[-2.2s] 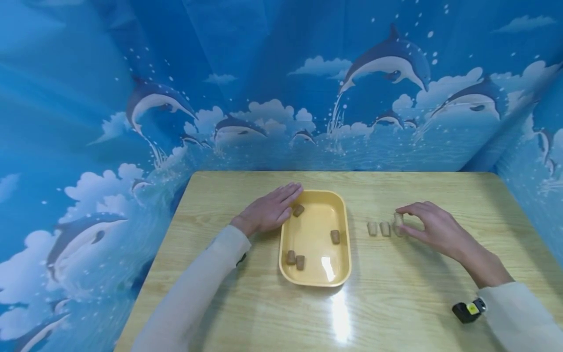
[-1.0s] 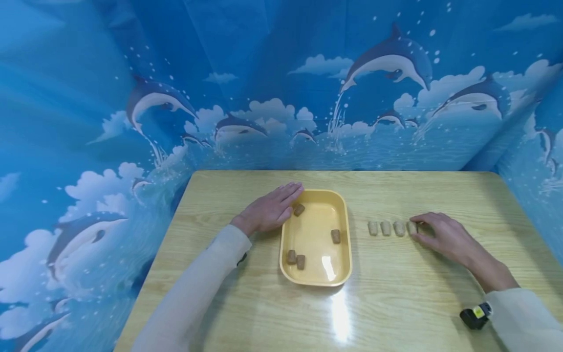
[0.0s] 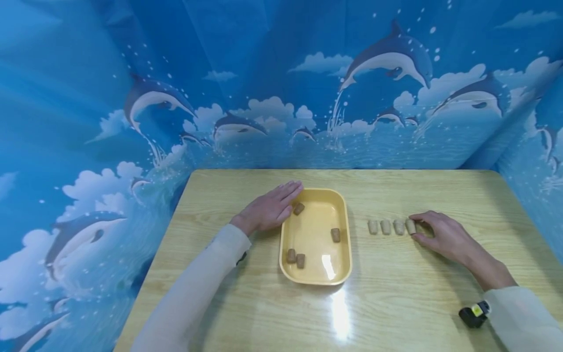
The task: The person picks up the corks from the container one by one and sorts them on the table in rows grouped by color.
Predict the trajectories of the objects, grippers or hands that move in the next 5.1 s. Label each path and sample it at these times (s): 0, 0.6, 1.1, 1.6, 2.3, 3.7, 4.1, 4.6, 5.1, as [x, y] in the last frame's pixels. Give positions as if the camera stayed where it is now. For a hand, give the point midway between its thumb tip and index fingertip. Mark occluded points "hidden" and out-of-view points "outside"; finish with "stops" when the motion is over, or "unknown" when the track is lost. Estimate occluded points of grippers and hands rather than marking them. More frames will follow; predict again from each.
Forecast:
right hand: [411, 227] [414, 228] [412, 228] [413, 228] [413, 227] [347, 225] [332, 230] [334, 231] [337, 232]

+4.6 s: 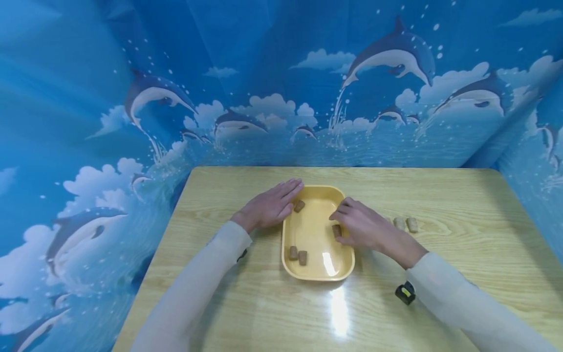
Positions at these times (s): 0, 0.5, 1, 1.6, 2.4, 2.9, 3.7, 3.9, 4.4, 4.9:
dark brown cork: [337, 231] [337, 231] [335, 231] [341, 222] [371, 234] [375, 242] stops
right hand: [334, 228] [338, 230] [335, 229] [341, 225] [372, 237] [376, 243] stops

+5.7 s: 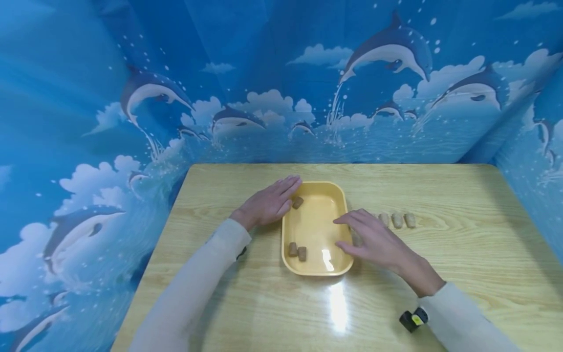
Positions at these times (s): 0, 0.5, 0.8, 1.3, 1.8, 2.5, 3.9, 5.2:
dark brown cork: [302, 253] [302, 253] [302, 253] [303, 252] [303, 250] [349, 233] [388, 234] [388, 239]
right hand: [336, 234] [313, 243] [305, 247] [304, 257] [305, 251] [350, 234] [390, 237] [389, 240]

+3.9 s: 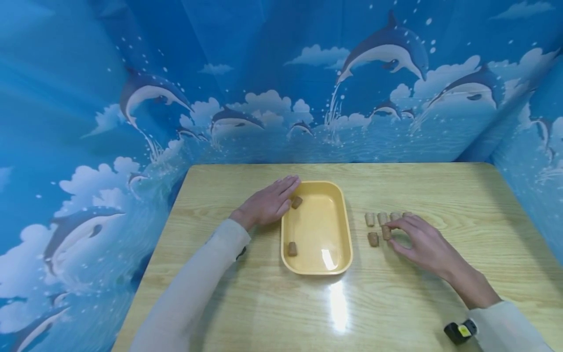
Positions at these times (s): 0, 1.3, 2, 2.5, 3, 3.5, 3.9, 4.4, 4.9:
right hand: [388, 236] [387, 239] [388, 238] [385, 238] [370, 229] [350, 224] [333, 226] [313, 235] [299, 240]

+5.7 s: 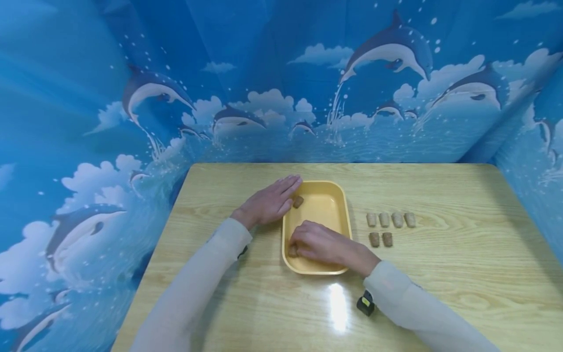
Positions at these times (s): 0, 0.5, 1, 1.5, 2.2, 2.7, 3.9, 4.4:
dark brown cork: [293, 249] [296, 248] [301, 246] [303, 248] [319, 236] [345, 229] [389, 230] [400, 233]
right hand: [290, 252] [295, 250] [301, 251] [305, 252] [319, 239] [344, 231] [389, 233] [400, 235]

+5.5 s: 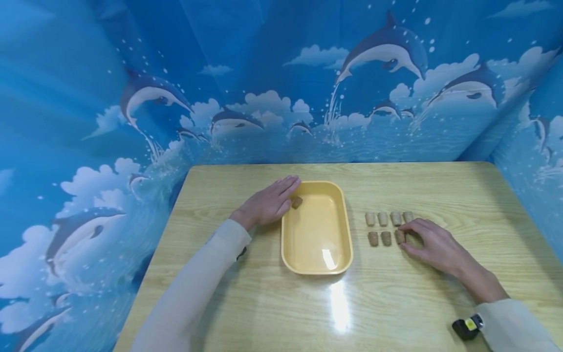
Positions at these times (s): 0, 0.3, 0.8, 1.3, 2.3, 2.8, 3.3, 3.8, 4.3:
right hand: [400, 238] [401, 238] [400, 239] [399, 236] [357, 207] [329, 203] [309, 202] [302, 201] [294, 200]

